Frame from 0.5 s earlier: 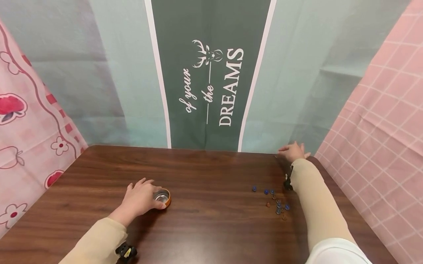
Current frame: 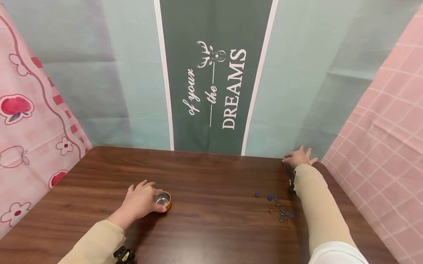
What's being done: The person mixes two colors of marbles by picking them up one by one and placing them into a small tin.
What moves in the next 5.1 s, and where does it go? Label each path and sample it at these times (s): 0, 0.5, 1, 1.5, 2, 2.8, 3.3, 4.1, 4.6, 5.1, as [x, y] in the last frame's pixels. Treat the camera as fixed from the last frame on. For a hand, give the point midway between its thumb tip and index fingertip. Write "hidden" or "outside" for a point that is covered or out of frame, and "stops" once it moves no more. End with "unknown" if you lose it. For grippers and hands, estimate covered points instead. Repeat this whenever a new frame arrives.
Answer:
translucent amber marble: [284, 158] [285, 159] [286, 161] [300, 165] [296, 173] [293, 201] [283, 199] [236, 189] [204, 192] [187, 192]
right hand: [290, 160] [291, 163] [292, 164] [304, 170] [303, 177] [298, 192] [286, 192] [250, 189] [221, 189] [202, 193]

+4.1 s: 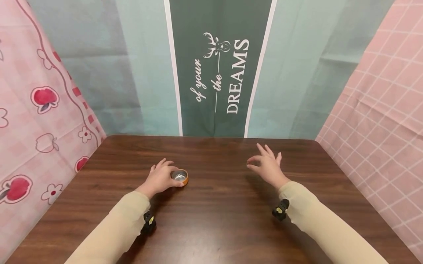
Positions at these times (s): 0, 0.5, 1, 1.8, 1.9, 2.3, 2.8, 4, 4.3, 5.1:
translucent amber marble: [248, 164] [224, 165] [208, 168] [185, 172] [185, 172] [185, 172] hidden hidden hidden hidden
right hand: [253, 168] [228, 168] [212, 172] [188, 175] [187, 176] [188, 176] [192, 175] [233, 165] [245, 164] [268, 164]

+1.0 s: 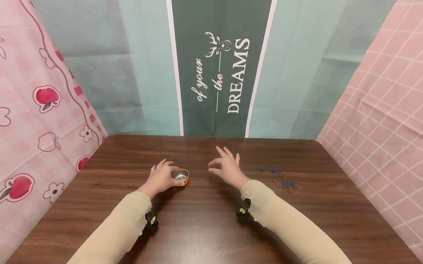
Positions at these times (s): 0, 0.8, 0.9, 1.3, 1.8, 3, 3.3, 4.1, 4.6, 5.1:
translucent amber marble: [209, 167] [186, 171] [185, 171] [186, 171] hidden hidden hidden hidden hidden hidden
right hand: [213, 171] [189, 174] [188, 175] [189, 175] [192, 174] [234, 164] [246, 163] [269, 163] [278, 165] [277, 167]

